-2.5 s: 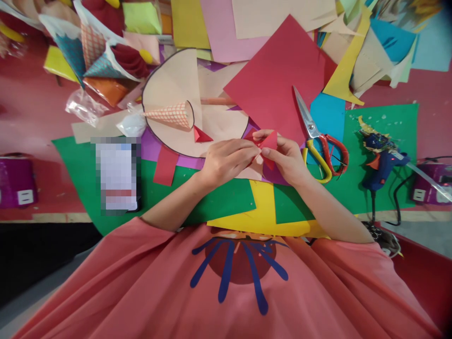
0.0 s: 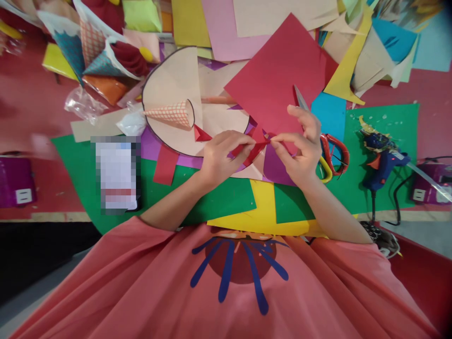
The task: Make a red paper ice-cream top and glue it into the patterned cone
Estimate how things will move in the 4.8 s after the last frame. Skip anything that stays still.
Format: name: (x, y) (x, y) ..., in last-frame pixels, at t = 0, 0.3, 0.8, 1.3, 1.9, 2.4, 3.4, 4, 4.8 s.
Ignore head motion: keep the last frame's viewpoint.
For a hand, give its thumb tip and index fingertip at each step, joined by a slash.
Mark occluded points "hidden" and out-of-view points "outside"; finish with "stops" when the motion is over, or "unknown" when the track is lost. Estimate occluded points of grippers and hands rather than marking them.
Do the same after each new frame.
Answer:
left hand: (252, 143)/(253, 146) (250, 141)/(252, 144) (251, 143)/(253, 145) (255, 149)/(253, 151) (255, 145)/(251, 146) (254, 144)/(249, 147) (261, 147)/(249, 140) (263, 146)/(253, 153) (262, 146)/(249, 159)
right hand: (272, 141)/(272, 139) (286, 136)/(282, 134) (269, 150)/(264, 139) (269, 150)/(266, 149) (266, 147)/(271, 148) (266, 147)/(271, 148) (261, 149)/(271, 128) (257, 147)/(267, 157) (257, 149)/(269, 158)

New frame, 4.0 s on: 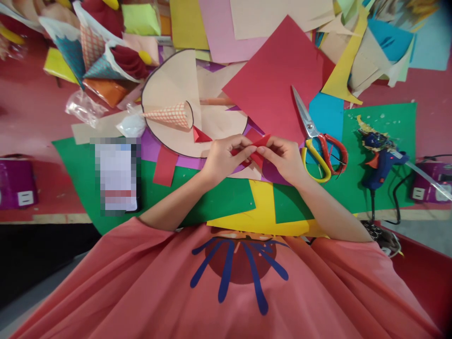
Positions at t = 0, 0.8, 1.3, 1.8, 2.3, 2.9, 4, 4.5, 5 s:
red folded paper piece: (260, 145) (259, 148) (259, 147) (261, 145) (255, 143) (252, 137) (255, 144) (260, 142) (265, 144)
left hand: (262, 147)/(252, 154) (260, 146)/(247, 159) (260, 147)/(249, 153) (258, 140)/(247, 149) (262, 153)/(251, 157) (259, 142)/(245, 145) (268, 154)/(255, 157) (266, 148)/(252, 156) (261, 143)/(249, 151)
right hand: (255, 147)/(265, 157) (255, 149)/(268, 158) (259, 148)/(266, 156) (266, 143)/(270, 150) (258, 149)/(262, 152) (258, 144)/(262, 154) (257, 149)/(263, 153) (262, 142)/(269, 152) (269, 136)/(272, 147)

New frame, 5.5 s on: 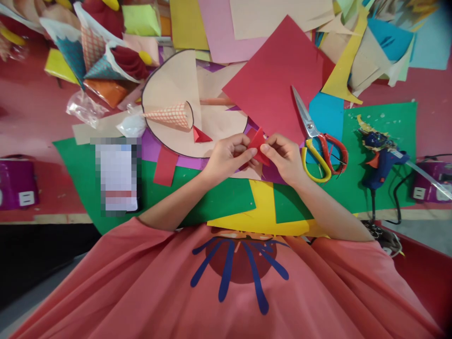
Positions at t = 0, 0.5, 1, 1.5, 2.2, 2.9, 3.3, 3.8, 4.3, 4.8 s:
left hand: (266, 149)/(249, 153) (260, 149)/(249, 152) (253, 153)/(254, 152) (258, 146)/(250, 147) (252, 137)/(251, 145) (259, 151)/(258, 145) (257, 150)/(262, 149) (248, 150)/(257, 149) (256, 139)/(254, 141) (258, 140)/(251, 146)
right hand: (260, 146)/(265, 154) (257, 147)/(264, 153) (253, 153)/(263, 160) (256, 151)/(260, 155) (256, 150)/(264, 157) (259, 146)/(262, 150) (263, 145)/(264, 149) (265, 141)/(262, 149) (259, 145)/(265, 146) (255, 149)/(262, 151)

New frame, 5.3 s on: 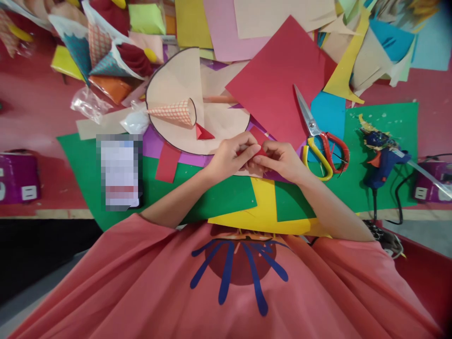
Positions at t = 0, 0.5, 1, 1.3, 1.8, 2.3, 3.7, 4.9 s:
red folded paper piece: (259, 151) (258, 150) (263, 141) (260, 140) (260, 137) (260, 144) stops
red folded paper piece: (203, 133) (203, 133) (203, 133) (203, 133) (203, 133) (203, 133) (203, 134) (245, 131)
left hand: (266, 146)/(253, 153) (264, 141)/(253, 152) (262, 137)/(252, 147) (261, 136)/(248, 144) (255, 133)/(247, 139) (261, 141)/(248, 146) (208, 139)/(209, 139) (252, 130)/(242, 141)
right hand: (251, 159)/(264, 164) (257, 158)/(254, 171) (265, 143)/(263, 161) (265, 141)/(264, 158) (266, 138)/(261, 151) (262, 145)/(258, 145) (262, 141)/(254, 144) (255, 156)/(254, 142)

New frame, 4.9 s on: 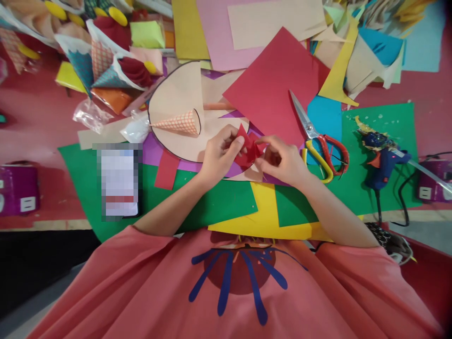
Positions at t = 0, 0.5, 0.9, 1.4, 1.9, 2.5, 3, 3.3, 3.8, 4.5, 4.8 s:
red folded paper piece: (256, 149) (244, 130) (221, 118) stops
red folded paper piece: (243, 136) (236, 134) (241, 135) (247, 140) (250, 141) (247, 140) (251, 142) stops
blue hot glue gun: (382, 160) (382, 160) (382, 160) (382, 160) (407, 152) (331, 118) (306, 132) (303, 136) stops
left hand: (249, 135)/(240, 146) (237, 131)/(233, 143) (246, 134)/(238, 144) (252, 141)/(244, 150) (251, 143)/(246, 151) (245, 134)/(239, 147) (249, 137)/(242, 150) (252, 138)/(244, 153) stops
right hand: (254, 160)/(252, 147) (254, 161)/(240, 151) (264, 151)/(254, 150) (372, 170)/(387, 165) (384, 160)/(405, 158) (307, 142)/(312, 127) (307, 137)/(297, 150) (299, 144)/(294, 155) (286, 151)/(294, 156) stops

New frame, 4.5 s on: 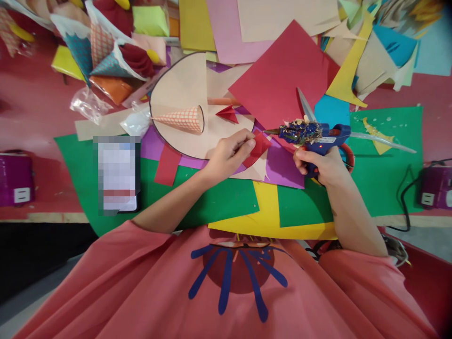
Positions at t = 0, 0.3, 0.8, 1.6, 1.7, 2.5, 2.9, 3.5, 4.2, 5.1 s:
red folded paper piece: (259, 143) (259, 143) (259, 143) (257, 141) (257, 141) (254, 137) (253, 136) stops
blue hot glue gun: (318, 137) (318, 138) (317, 138) (316, 140) (315, 140) (313, 142) (311, 142) (311, 143) (307, 144) (393, 141)
left hand: (257, 138)/(249, 152) (258, 138)/(249, 151) (257, 137)/(248, 151) (256, 135)/(248, 149) (255, 134)/(248, 149) (252, 132)/(246, 146) stops
right hand: (293, 151)/(300, 157) (292, 151)/(300, 156) (292, 152)/(297, 155) (290, 154)/(297, 156) (290, 154)/(297, 156) (290, 157)/(297, 159) (289, 158)/(296, 160) (288, 159)/(297, 162) (285, 160)/(295, 163) (386, 153)/(395, 164)

